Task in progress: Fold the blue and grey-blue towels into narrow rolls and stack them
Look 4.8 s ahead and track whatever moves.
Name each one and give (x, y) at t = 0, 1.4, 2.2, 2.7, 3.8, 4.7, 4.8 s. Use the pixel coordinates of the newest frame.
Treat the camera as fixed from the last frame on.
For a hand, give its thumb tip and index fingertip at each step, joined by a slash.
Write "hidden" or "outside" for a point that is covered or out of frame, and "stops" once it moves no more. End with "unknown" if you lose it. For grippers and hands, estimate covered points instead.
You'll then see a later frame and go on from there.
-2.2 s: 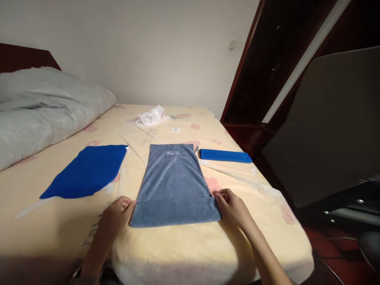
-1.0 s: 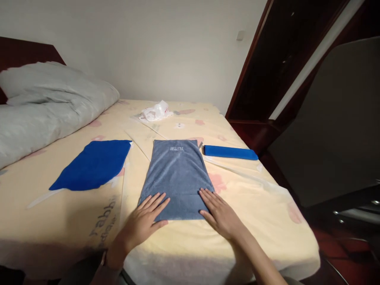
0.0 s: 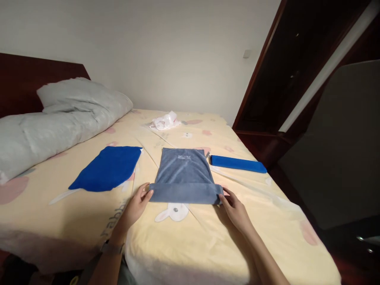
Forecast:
grey-blue towel with white lettering: (185, 177) (182, 183) (183, 173) (185, 185) (184, 187) (184, 176) (184, 176)
left hand: (151, 193)/(151, 185) (171, 214)/(177, 197) (151, 190)/(153, 189) (154, 198)/(151, 191) (160, 213)/(167, 194) (157, 181)/(153, 188) (158, 179)/(154, 182)
right hand: (221, 195)/(220, 189) (199, 212)/(196, 193) (220, 192)/(215, 190) (221, 198)/(222, 190) (216, 213)/(208, 193) (217, 180)/(217, 179) (214, 179)/(215, 178)

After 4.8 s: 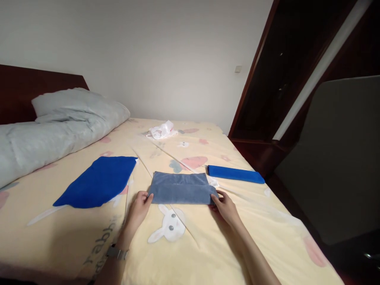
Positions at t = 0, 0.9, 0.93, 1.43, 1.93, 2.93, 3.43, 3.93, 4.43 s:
grey-blue towel with white lettering: (181, 189) (181, 197) (181, 195) (180, 185) (183, 182) (238, 171) stops
bright blue towel: (99, 182) (99, 182) (99, 182) (99, 182) (99, 182) (99, 182) (103, 180) (128, 227) (146, 265)
left hand: (153, 193)/(149, 197) (149, 203)/(154, 195) (150, 198)/(153, 192) (151, 181)/(149, 191) (157, 180)/(150, 176) (202, 161)/(201, 161) (98, 210)/(98, 201) (154, 239)/(155, 240) (176, 273)/(177, 274)
right hand: (212, 193)/(214, 190) (215, 205)/(209, 193) (214, 200)/(210, 190) (208, 180)/(208, 186) (212, 177)/(214, 173) (296, 168)/(291, 166) unknown

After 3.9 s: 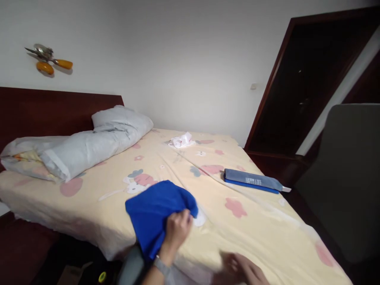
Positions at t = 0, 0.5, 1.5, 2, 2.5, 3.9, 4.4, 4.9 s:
bright blue towel: (158, 214) (173, 245) (196, 258) (197, 241) (197, 222) (196, 195) (197, 194) (197, 197)
left hand: (187, 215)/(187, 217) (203, 238)/(203, 240) (186, 241)/(187, 237) unknown
right hand: (216, 235)/(215, 242) (199, 221)/(198, 220) (210, 227)/(207, 225) unknown

